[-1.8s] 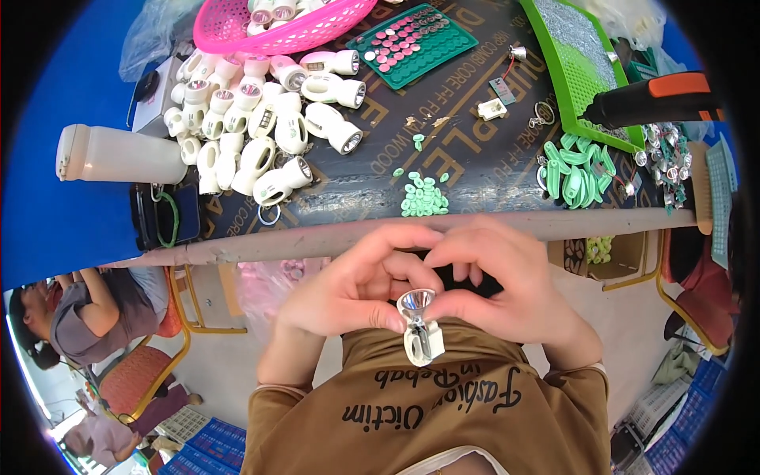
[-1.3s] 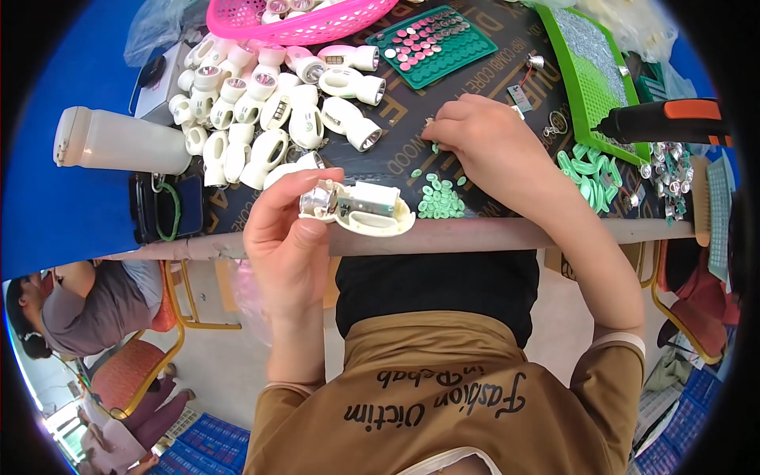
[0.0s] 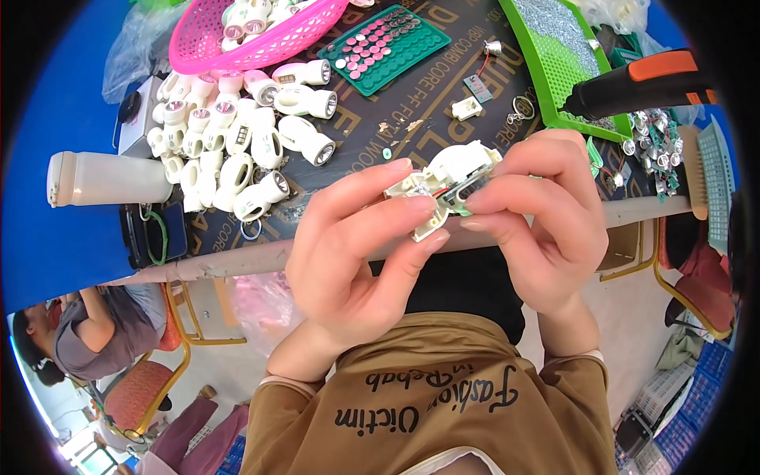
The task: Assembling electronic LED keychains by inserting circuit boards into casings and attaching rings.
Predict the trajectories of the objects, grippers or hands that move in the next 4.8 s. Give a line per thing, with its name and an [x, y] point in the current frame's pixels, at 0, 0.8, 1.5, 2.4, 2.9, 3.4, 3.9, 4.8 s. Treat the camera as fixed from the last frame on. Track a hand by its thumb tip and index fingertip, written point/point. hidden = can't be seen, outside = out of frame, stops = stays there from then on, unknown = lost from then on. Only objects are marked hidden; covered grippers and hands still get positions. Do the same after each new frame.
white flashlight body with reflector and circuit: [444, 185] [375, 176] [363, 169] [364, 162] [385, 162] [415, 182] [413, 199] [443, 216]
small green switch button: [463, 211] hidden hidden hidden hidden [433, 197] [441, 206] [454, 224]
white casing half shell: hidden hidden outside [482, 199] [482, 219] [474, 174] [448, 187] [440, 203]
left hand: [433, 231]/[416, 200] [365, 213]/[344, 183] [351, 205]/[331, 180] [347, 196]/[322, 167] [363, 199]/[333, 158] [411, 220]/[340, 138] [428, 229]/[317, 136] [441, 236]/[413, 181]
right hand: [482, 217]/[489, 202] [472, 85]/[465, 72] outside [492, 240]/[476, 224] [509, 207]/[487, 203] [526, 181]/[502, 140] [504, 183]/[477, 145] [476, 195]/[451, 164]

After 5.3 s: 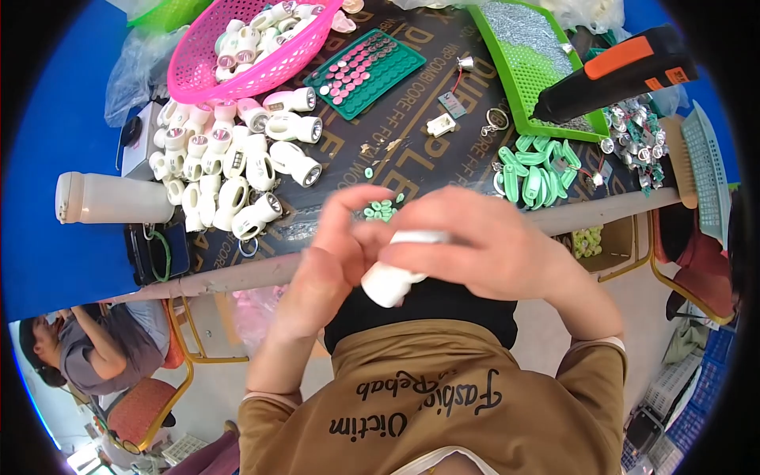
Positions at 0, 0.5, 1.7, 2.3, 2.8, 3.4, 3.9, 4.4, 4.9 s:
white flashlight body with reflector and circuit: [399, 266] [340, 259] [377, 203] [355, 194] [364, 210] [383, 253] [388, 254] [404, 245] [407, 252]
white casing half shell: [397, 271] [335, 258] [373, 203] [352, 194] [360, 210] [380, 253] [387, 260] [404, 255] [405, 262]
metal key ring with chain: [495, 121] hidden [449, 177] [452, 201] [430, 225] [430, 226] [418, 242] [477, 232] [469, 241]
left hand: [323, 259]/[385, 191] [340, 245]/[362, 220] [412, 199]/[401, 157] [407, 203]/[376, 160] [407, 224]/[389, 176] [352, 257]/[406, 198] [369, 284]/[393, 201] [418, 271]/[402, 213] [400, 277]/[406, 216]
right hand: [428, 268]/[393, 255] [506, 137]/[492, 117] [487, 160]/[471, 129] [487, 189]/[462, 162] [418, 235]/[428, 222] [456, 228]/[458, 219] [449, 243]/[442, 237] [454, 242]/[449, 235] [464, 242]/[467, 243]

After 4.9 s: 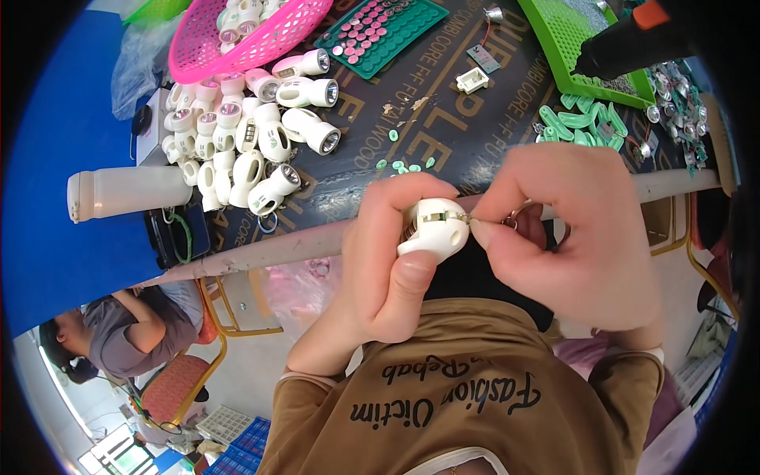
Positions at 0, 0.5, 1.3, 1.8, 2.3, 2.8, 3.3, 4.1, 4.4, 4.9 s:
white flashlight body with reflector and circuit: [436, 228] [420, 228] [475, 197] [466, 215] [466, 174] [483, 208] [470, 204] [167, 93] [180, 91] [166, 100]
small green switch button: hidden hidden hidden hidden [454, 203] [481, 217] [469, 216] hidden hidden hidden
white casing half shell: [433, 240] [420, 234] [472, 209] [460, 224] [463, 180] [479, 216] [465, 208] [167, 93] [179, 91] hidden
metal key ring with chain: [511, 218] [499, 227] hidden hidden hidden [419, 285] [414, 281] hidden hidden hidden
left hand: [426, 261]/[435, 184] [400, 236]/[433, 178] [461, 227]/[451, 155] [455, 236]/[441, 192] [479, 214]/[457, 150] [456, 208]/[494, 186] [465, 214]/[485, 186] [164, 92]/[152, 93] [161, 86]/[165, 85] [207, 160]/[211, 136]
right hand: [503, 217]/[507, 218] [486, 218]/[486, 215] [482, 228]/[492, 164] [478, 229]/[471, 175] [496, 186]/[483, 152] [509, 196]/[475, 167] [489, 195]/[464, 175] [492, 211]/[484, 197] [584, 179]/[578, 165] [575, 145]/[567, 120]

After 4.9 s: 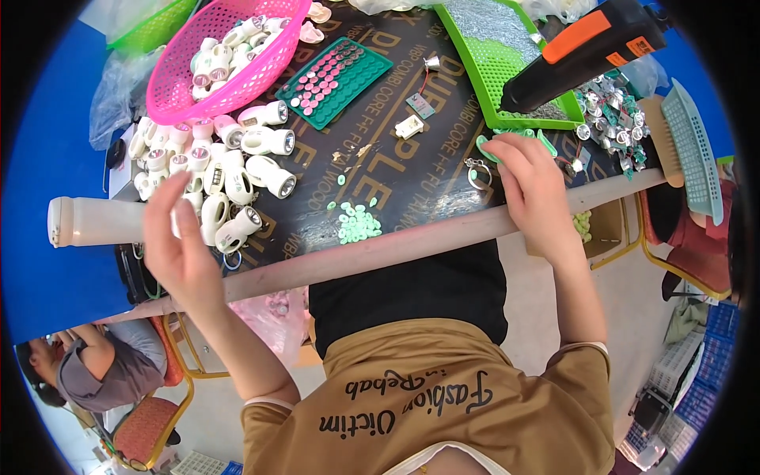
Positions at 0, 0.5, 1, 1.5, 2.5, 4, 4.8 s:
white battery holder: [408, 127] [408, 127] [408, 127] [408, 127] [410, 239] [332, 183] [332, 183]
left hand: [182, 201]/[185, 179] [281, 226]/[288, 211] [334, 229]/[333, 197] [395, 255]/[391, 205] [409, 252]/[410, 218] [313, 188]/[319, 157] [306, 193]/[316, 159]
right hand: [505, 172]/[495, 151] [491, 179]/[486, 168] [487, 180]/[486, 174] [436, 208]/[427, 201] [417, 231]/[418, 215] [352, 184]/[333, 168] [338, 82]/[345, 76]

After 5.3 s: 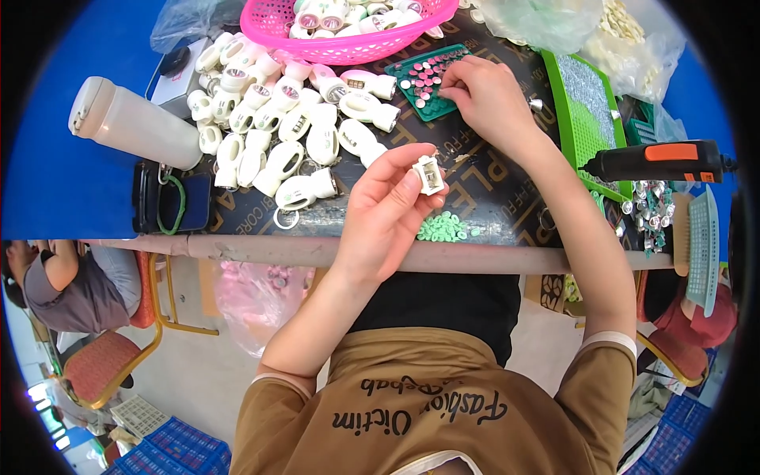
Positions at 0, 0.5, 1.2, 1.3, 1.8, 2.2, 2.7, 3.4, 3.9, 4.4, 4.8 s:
white battery holder: [429, 175] [430, 177] [429, 173] [426, 176] [430, 179] [432, 180] [432, 189] [438, 200] [428, 201] [434, 199] [435, 199]
green circuit board with wired LED reflector: [537, 106] [537, 106] [537, 106] [537, 106] [537, 106] [537, 106] [537, 106] [537, 106] [537, 106] [515, 137] [512, 156]
button cell battery: [439, 93] [434, 165] [429, 173] [427, 176] [431, 180] [435, 184] hidden hidden hidden hidden hidden
button cell battery: hidden hidden hidden [421, 84] [435, 84] [440, 168] [436, 184] hidden hidden hidden hidden
right hand: [452, 90]/[453, 85] [459, 173]/[455, 164] [457, 95]/[455, 92] [433, 83]/[442, 83] [446, 91]/[451, 86] [462, 176]/[465, 167] [461, 188]/[461, 179] [444, 194]/[442, 176] [441, 199]/[433, 185] [530, 139]/[514, 119] [521, 153]/[518, 140]

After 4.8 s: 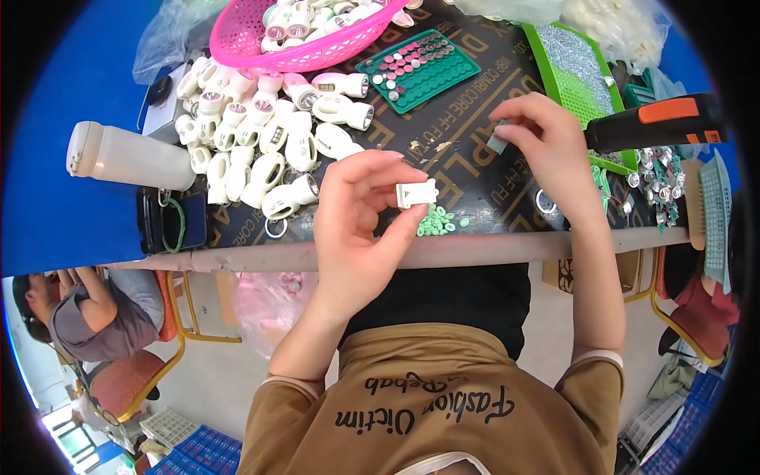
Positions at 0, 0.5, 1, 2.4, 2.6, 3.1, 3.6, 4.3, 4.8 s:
white battery holder: [416, 194] [429, 216] [424, 225] [431, 269] [435, 281] [447, 314] [446, 317] [447, 317] [448, 281]
green circuit board with wired LED reflector: [500, 138] [441, 216] [441, 221] [432, 277] [437, 287] [450, 318] [448, 322] [449, 322] [460, 283]
left hand: [421, 210]/[392, 154] [426, 228]/[402, 184] [439, 249]/[416, 194] [418, 277]/[407, 296] [421, 284]/[409, 303] [438, 316]/[414, 334] [441, 322]/[416, 340] [442, 322]/[414, 340] [445, 293]/[442, 292]
right hand: [509, 133]/[504, 121] [453, 213]/[459, 187] [454, 214]/[464, 195] [458, 277]/[474, 253] [451, 278]/[446, 258] [461, 300]/[454, 291] [464, 304]/[453, 295] [457, 305]/[453, 296] [463, 286]/[471, 273]

